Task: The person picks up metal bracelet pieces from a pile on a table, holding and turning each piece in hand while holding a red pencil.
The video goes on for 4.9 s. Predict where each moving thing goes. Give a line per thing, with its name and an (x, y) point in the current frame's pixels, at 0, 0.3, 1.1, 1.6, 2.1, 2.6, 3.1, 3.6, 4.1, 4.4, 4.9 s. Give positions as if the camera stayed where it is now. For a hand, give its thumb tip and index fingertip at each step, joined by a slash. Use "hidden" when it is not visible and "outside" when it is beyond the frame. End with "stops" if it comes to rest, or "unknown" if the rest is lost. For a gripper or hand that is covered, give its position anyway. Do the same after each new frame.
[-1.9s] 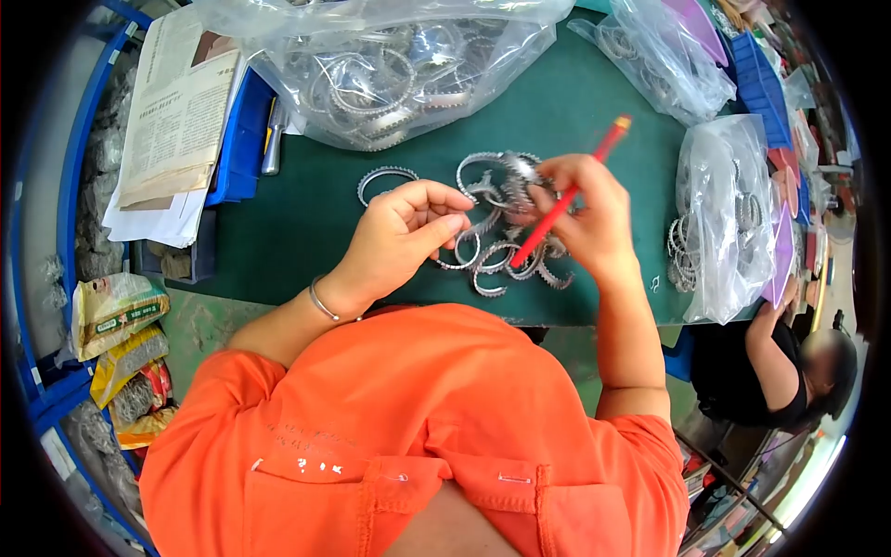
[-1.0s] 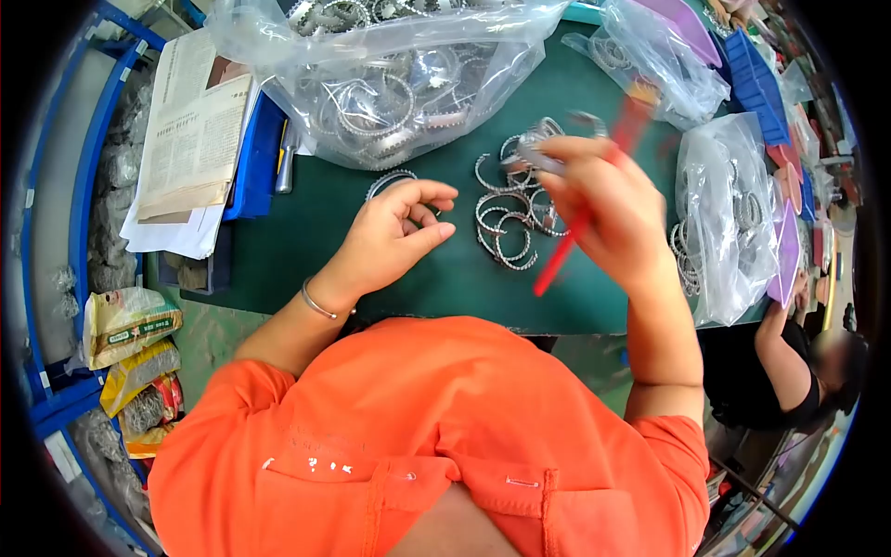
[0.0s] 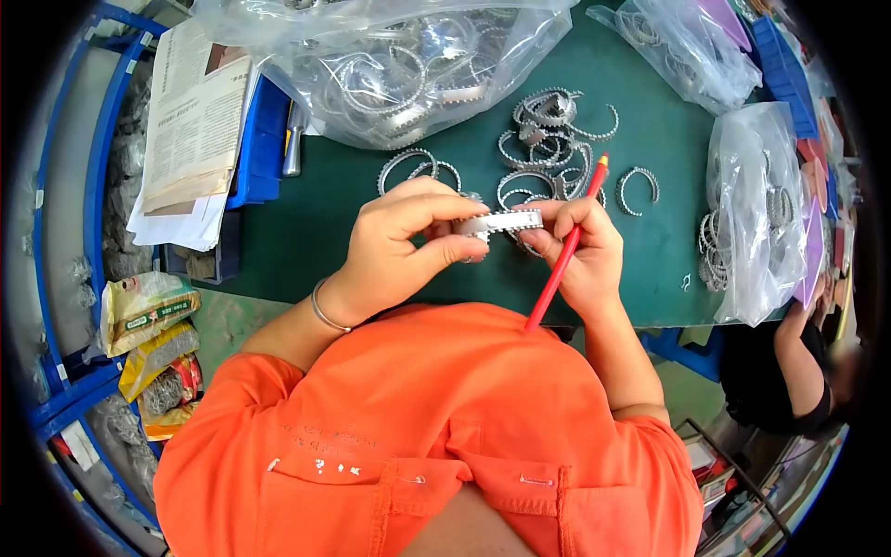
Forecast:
red pencil: (567, 245) (558, 246) (578, 254) (590, 260) (580, 269) (613, 246) (601, 253) (607, 254) (596, 263) (597, 262) (609, 277)
silver cuff bracelet: (500, 223) (499, 216) (497, 225) (506, 233) (505, 228) (523, 228) (519, 236) (526, 226) (519, 221) (520, 221) (514, 225)
left hand: (473, 242)/(479, 212) (470, 216)/(480, 183) (462, 202)/(485, 198) (462, 202)/(486, 201) (467, 196)/(494, 196) (486, 235)/(502, 200) (486, 234)/(503, 206) (477, 222)/(496, 202) (474, 221)/(491, 200) (471, 224)/(487, 199) (481, 231)/(485, 185)
right hand: (527, 232)/(558, 231) (520, 236)/(550, 230) (549, 215)/(568, 212) (560, 223)/(580, 224) (531, 241)/(568, 246) (580, 218)/(599, 224) (564, 217)/(584, 221) (574, 216)/(593, 224) (558, 236)/(592, 242) (551, 238)/(592, 238) (535, 272)/(603, 255)

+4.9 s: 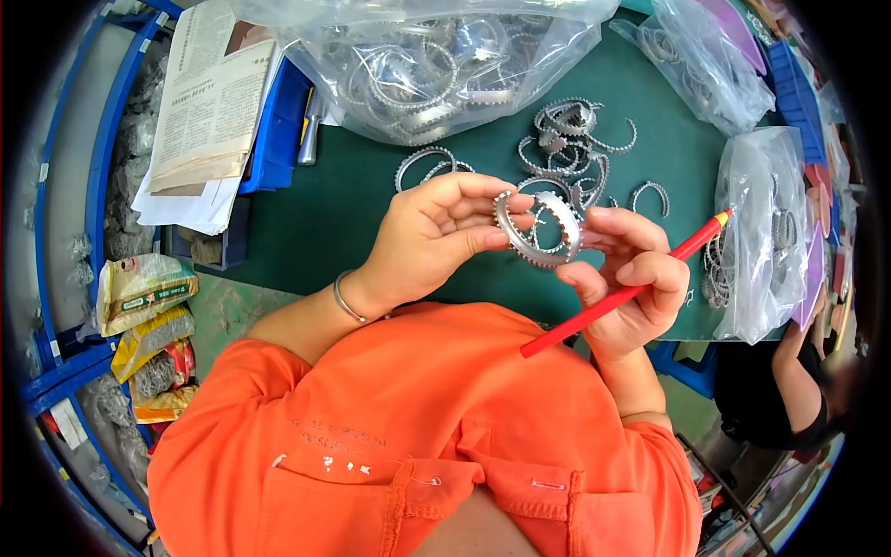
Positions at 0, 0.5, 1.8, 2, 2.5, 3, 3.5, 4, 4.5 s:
red pencil: (628, 287) (626, 280) (689, 277) (663, 240) (635, 260) (599, 257) (622, 253) (596, 276) (626, 260)
silver cuff bracelet: (649, 202) (649, 202) (649, 202) (654, 205) (551, 246) (521, 251) (550, 225) (542, 226) (554, 232)
left hand: (502, 234)/(510, 189) (489, 233)/(491, 195) outside outside (529, 233)/(544, 212) (510, 218)/(518, 228) (504, 223)/(523, 208) (507, 233)/(523, 208) (511, 241)/(527, 205)
right hand: (556, 278)/(623, 265) (576, 262)/(625, 261) (681, 239)/(689, 247) (653, 229)/(662, 229) (603, 242)/(623, 235) (574, 239)/(597, 222) (594, 222)/(619, 225) (552, 249)/(584, 255) (610, 226)/(620, 229)

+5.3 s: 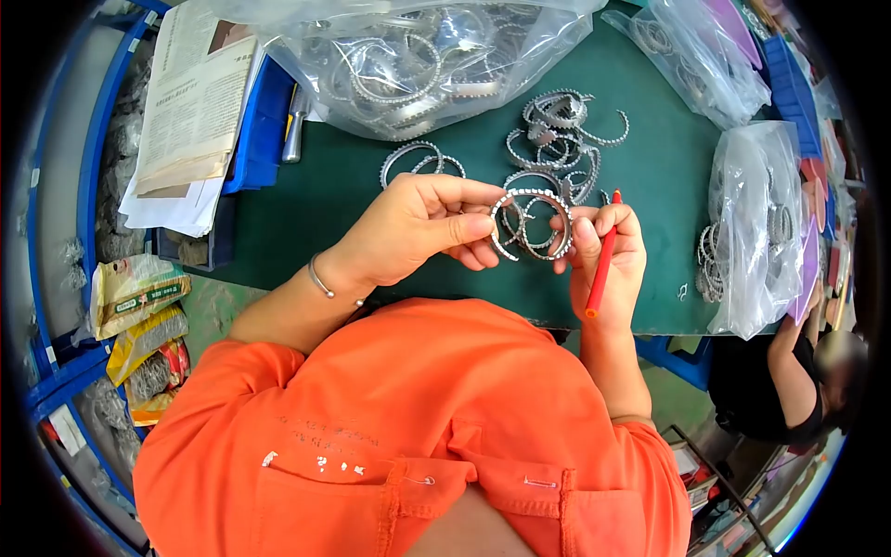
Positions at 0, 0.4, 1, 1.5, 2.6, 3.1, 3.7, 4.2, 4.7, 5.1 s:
red pencil: (604, 255) (605, 256) (602, 261) (607, 266) (632, 240) (533, 229) (614, 210) (604, 249) (592, 262) (589, 261)
silver cuff bracelet: (530, 226) (531, 222) (530, 219) (527, 209) outside hidden hidden hidden hidden hidden
silver cuff bracelet: (411, 167) (411, 167) (411, 167) (411, 167) (411, 167) hidden hidden (522, 224) (520, 230) (518, 230)
silver cuff bracelet: (437, 178) (437, 178) (437, 178) (437, 178) (437, 178) (452, 207) (472, 246) (492, 254) stops
left hand: (491, 218)/(510, 199) (478, 197)/(507, 193) (482, 215)/(502, 199) (477, 211)/(487, 176) outside (452, 196)/(447, 169) (482, 218)/(491, 195) (498, 217)/(506, 207) (495, 215)/(505, 216) (480, 196)/(502, 211)
right hand: (581, 219)/(600, 223) (581, 221)/(602, 225) (574, 236)/(603, 240) (553, 249)/(604, 246) (610, 211)/(631, 201) (504, 256)/(514, 223) (593, 197)/(611, 186) (594, 223)/(603, 226) (545, 263)/(584, 246) (546, 260)/(583, 245)

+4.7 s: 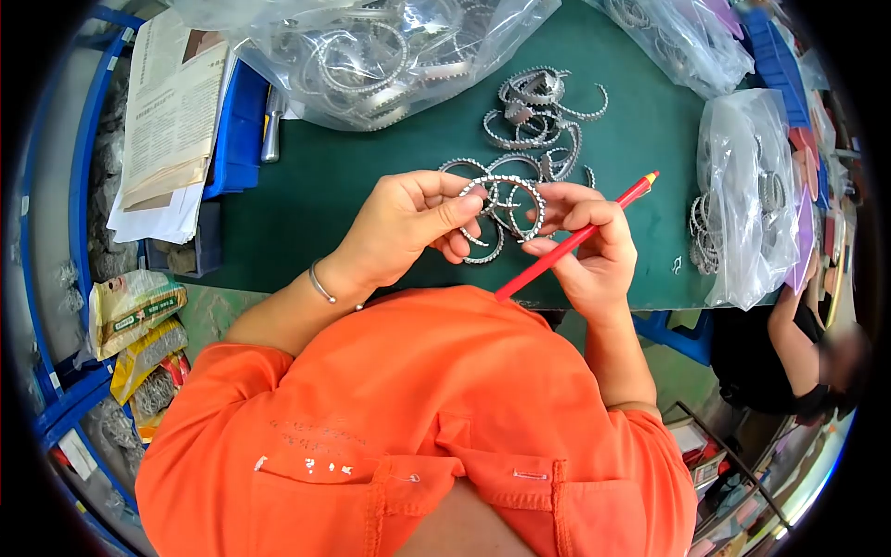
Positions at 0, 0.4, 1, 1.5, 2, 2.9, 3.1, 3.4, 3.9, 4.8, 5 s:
red pencil: (578, 237) (575, 236) (578, 234) (536, 248) (599, 235) (588, 237) (589, 236) (589, 241) (582, 254) (617, 247) (592, 242)
silver cuff bracelet: (501, 210) (499, 210) (500, 208) (489, 206) (518, 206) (517, 205) (517, 202) (518, 210) (491, 210) (523, 225) (520, 217)
left hand: (473, 195)/(485, 197) (456, 177)/(482, 192) (453, 179)/(484, 188) (477, 196)/(481, 211) (479, 226)/(490, 187) (469, 200)/(488, 183) (468, 195)/(485, 185) (465, 208)/(482, 186) (466, 219)/(465, 177) (468, 225)/(472, 211) (465, 243)/(478, 250)
right hand: (529, 242)/(568, 221) (530, 239)/(567, 220) (531, 235)/(568, 224) (491, 245)/(523, 242) (573, 202)/(593, 207) (562, 208)/(587, 209) (560, 217)/(588, 215) (556, 217)/(586, 211) (518, 254)/(576, 240) (584, 205)/(590, 206) (555, 226)/(590, 215)

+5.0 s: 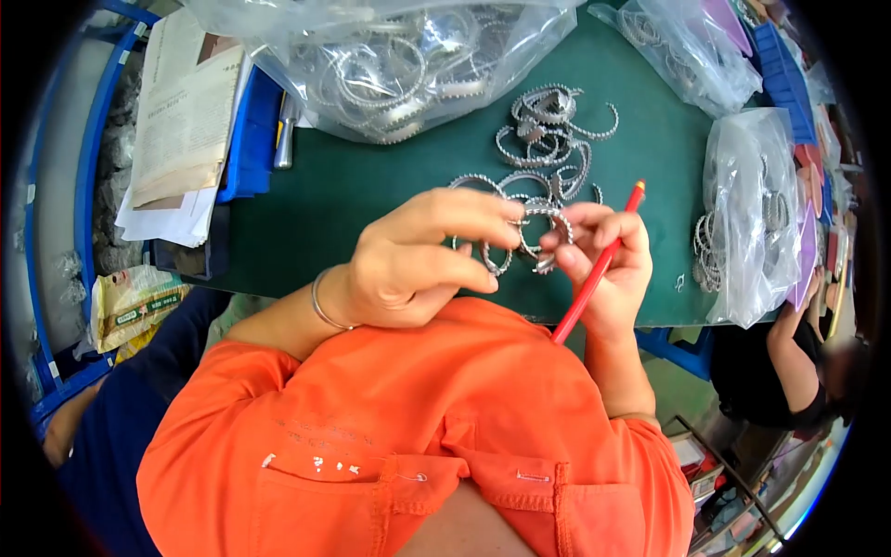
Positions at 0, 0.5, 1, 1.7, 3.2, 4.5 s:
red pencil: (599, 263) (637, 272) (571, 258) (648, 263) (619, 258) (611, 260)
silver cuff bracelet: (530, 238) outside hidden hidden hidden hidden
silver cuff bracelet: hidden hidden hidden (586, 219) (535, 243) (533, 226)
silver cuff bracelet: (476, 196) (476, 196) (478, 198) (481, 201) (452, 191) (452, 191)
left hand: (478, 262)/(490, 270) outside (541, 213)/(568, 180) (496, 223)/(502, 180) (495, 209)/(519, 206) (493, 228)/(511, 202)
right hand: (564, 246)/(598, 236) (610, 241)/(635, 248) (562, 264)/(568, 264) (629, 235)/(643, 243) (594, 212)/(619, 224) (583, 225)/(598, 228)

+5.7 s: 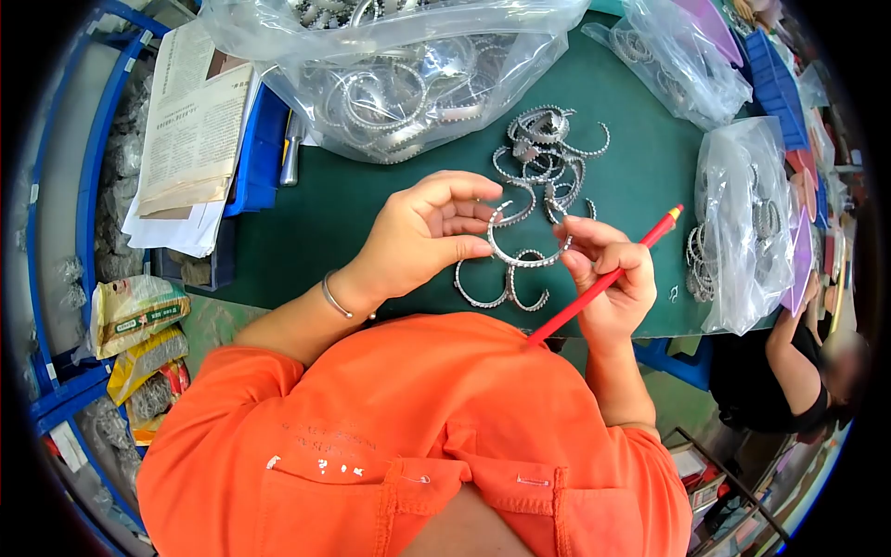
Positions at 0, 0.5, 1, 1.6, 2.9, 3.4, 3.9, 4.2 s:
red pencil: (606, 278) (609, 282) (584, 280) (554, 298) (591, 266) (583, 267) (587, 269) (584, 260)
silver cuff bracelet: (528, 280) (528, 280) (528, 280) (534, 272) (511, 242) (509, 242) (511, 245) (505, 240)
left hand: (486, 246)/(504, 206) (478, 240)/(493, 220) (518, 266)/(526, 236) outside (473, 229)/(488, 220) (468, 220)/(489, 220) stops
right hand: (564, 256)/(598, 261) (570, 254)/(613, 262) (550, 264)/(582, 254) (539, 301)/(561, 293) (563, 234)/(582, 237) (556, 238)/(578, 238) stops

